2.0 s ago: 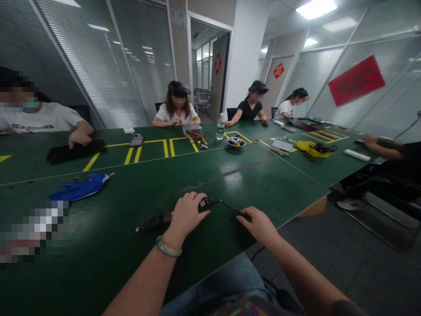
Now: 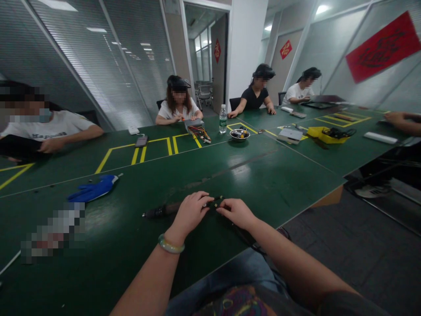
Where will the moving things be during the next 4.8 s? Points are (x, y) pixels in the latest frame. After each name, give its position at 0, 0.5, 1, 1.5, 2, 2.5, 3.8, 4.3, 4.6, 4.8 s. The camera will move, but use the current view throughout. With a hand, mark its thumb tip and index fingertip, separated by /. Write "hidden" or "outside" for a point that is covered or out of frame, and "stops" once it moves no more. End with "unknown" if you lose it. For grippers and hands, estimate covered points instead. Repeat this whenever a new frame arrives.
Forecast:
black power cable: (236, 227) (227, 209) (225, 209) (224, 208) (225, 208) (223, 206) (222, 207) hidden hidden hidden
right hand: (218, 209)/(222, 212) (221, 204)/(219, 204) (222, 206)/(222, 206) (221, 205)/(221, 205) (223, 206)/(223, 207) (220, 205)/(222, 205) (218, 204)/(219, 205) (214, 201)/(218, 204) (217, 202)/(218, 203) (218, 201)/(217, 201)

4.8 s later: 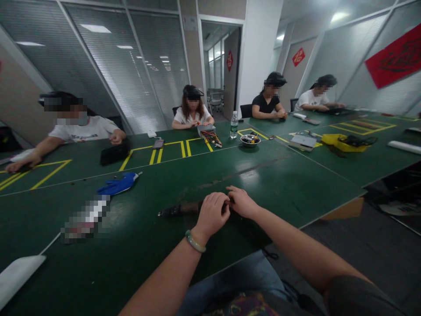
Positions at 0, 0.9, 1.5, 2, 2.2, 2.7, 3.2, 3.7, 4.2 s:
black electric screwdriver: (193, 207) (278, 175) (285, 173) (285, 173) (285, 173) (283, 172) (278, 173) (201, 195) (191, 199)
black power cable: hidden (291, 218) (294, 219) (295, 220) (298, 221) (302, 231) (302, 230) hidden hidden
left hand: (226, 207)/(229, 203) (229, 222)/(234, 224) (229, 221)/(234, 223) (229, 221)/(235, 223) (229, 221)/(234, 222) (230, 221)/(235, 222) (229, 221)/(235, 222) (231, 231)/(238, 234) (228, 225)/(236, 226)
right hand: (228, 202)/(228, 202) (304, 190)/(305, 192) (305, 189)/(307, 194) (305, 191)/(308, 195) (306, 187)/(306, 193) (286, 181)/(302, 174) (287, 179)/(295, 178) (216, 198)/(217, 187) (212, 193)/(211, 182)

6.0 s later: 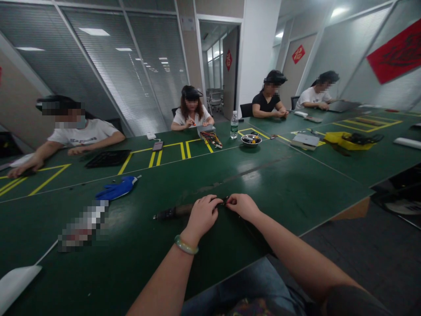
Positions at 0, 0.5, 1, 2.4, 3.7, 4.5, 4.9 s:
black electric screwdriver: (187, 210) (188, 209) (188, 210) (195, 207) (290, 169) (286, 166) (242, 169)
black power cable: (229, 205) (228, 205) hidden (241, 235) hidden hidden hidden
left hand: (215, 209)/(222, 201) (215, 208)/(223, 201) (216, 208)/(222, 201) (224, 226)/(234, 229) (225, 224)/(234, 226) (226, 224)/(234, 226) (227, 227)/(236, 231)
right hand: (228, 205)/(228, 205) (227, 203)/(227, 202) (226, 202)/(226, 203) (228, 194)/(227, 196) (310, 182)/(310, 183) (293, 171)/(304, 168) (253, 179)/(258, 167)

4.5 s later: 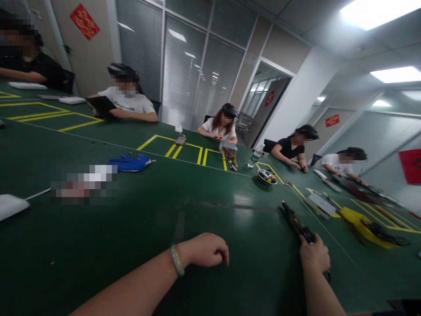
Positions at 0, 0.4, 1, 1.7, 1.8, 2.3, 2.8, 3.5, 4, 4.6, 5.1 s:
black electric screwdriver: (297, 223) (255, 205) (199, 219) (201, 217) (200, 217) (188, 219) (189, 220) (190, 220) (190, 223) (189, 227) (188, 228)
black power cable: hidden hidden (248, 241) (248, 248) (246, 250) (236, 245) (232, 256) (245, 266) (242, 271) (245, 280) (245, 284)
left hand: (221, 259)/(228, 267) (221, 263)/(229, 274) (218, 271)/(229, 285) (217, 226)/(215, 210) (215, 227)/(215, 214) (207, 228)/(206, 215) (221, 229)/(229, 224) (220, 230)/(227, 225) (225, 232)/(227, 229) (224, 240)/(228, 234) (227, 241)/(228, 238)
right hand: (304, 234)/(317, 235) (264, 222)/(272, 212) (219, 231)/(218, 213) (250, 269)/(256, 249) (244, 271)/(250, 244) (232, 256)/(232, 250) (231, 242)/(232, 242) (237, 234)/(237, 232) (232, 235)/(232, 237) (233, 239)/(232, 239) (232, 240)/(231, 240)

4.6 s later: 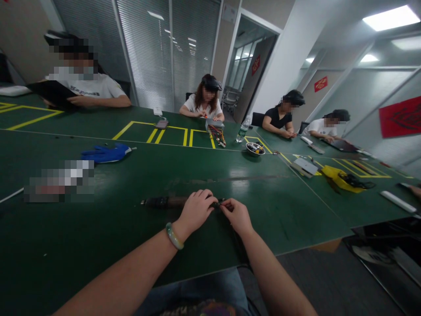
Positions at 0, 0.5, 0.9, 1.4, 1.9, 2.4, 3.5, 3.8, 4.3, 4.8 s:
black electric screwdriver: (178, 203) (177, 204) (178, 204) (178, 203) (178, 205) (178, 205) (179, 203) (188, 202) (275, 190) (281, 192)
black power cable: (235, 235) (234, 239) (233, 238) (233, 239) (234, 240) (234, 241) (234, 241) (238, 232) (284, 234) (285, 236)
left hand: (213, 208)/(217, 203) (216, 209)/(217, 206) (215, 208)/(217, 205) (215, 208)/(217, 206) (216, 207)/(216, 207) (216, 207)/(215, 208) (216, 210)/(220, 208) (213, 235)/(217, 235) (213, 231)/(217, 232) (213, 230)/(217, 231)
right hand: (222, 207)/(222, 206) (221, 207)/(220, 207) (221, 208)/(219, 207) (221, 207)/(219, 208) (220, 208)/(220, 207) (222, 208)/(220, 210) (222, 206)/(216, 204) (226, 196)/(224, 198) (298, 209)/(297, 213) (301, 212)/(301, 215)

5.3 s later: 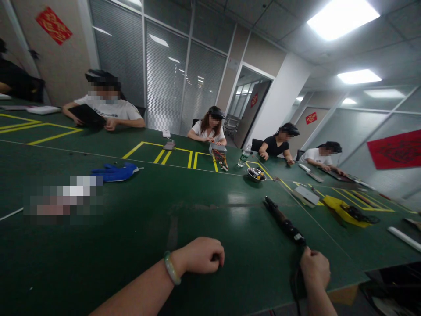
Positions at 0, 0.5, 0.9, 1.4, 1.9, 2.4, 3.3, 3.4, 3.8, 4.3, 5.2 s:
black electric screwdriver: (284, 222) (284, 221) (284, 222) (283, 221) (282, 221) (205, 228) (182, 225) stops
black power cable: (295, 277) (295, 278) (297, 279) (309, 288) (320, 267) (291, 264) (231, 256) (231, 255) (231, 265) stops
left hand: (217, 265)/(222, 267) (217, 266)/(222, 268) (217, 265)/(223, 267) (217, 264)/(223, 267) (217, 264)/(223, 267) (217, 242)/(228, 222) (209, 235)/(213, 222) (209, 236)/(214, 222) (214, 237)/(222, 230) stops
right hand: (307, 247)/(306, 254) (303, 248)/(307, 255) (306, 248)/(306, 252) (302, 233)/(305, 240) (293, 232)/(299, 231) (226, 236)/(226, 225) (238, 278)/(240, 274) (233, 276)/(233, 261) (223, 248)/(226, 250) (226, 238)/(226, 240) (226, 234)/(225, 235)

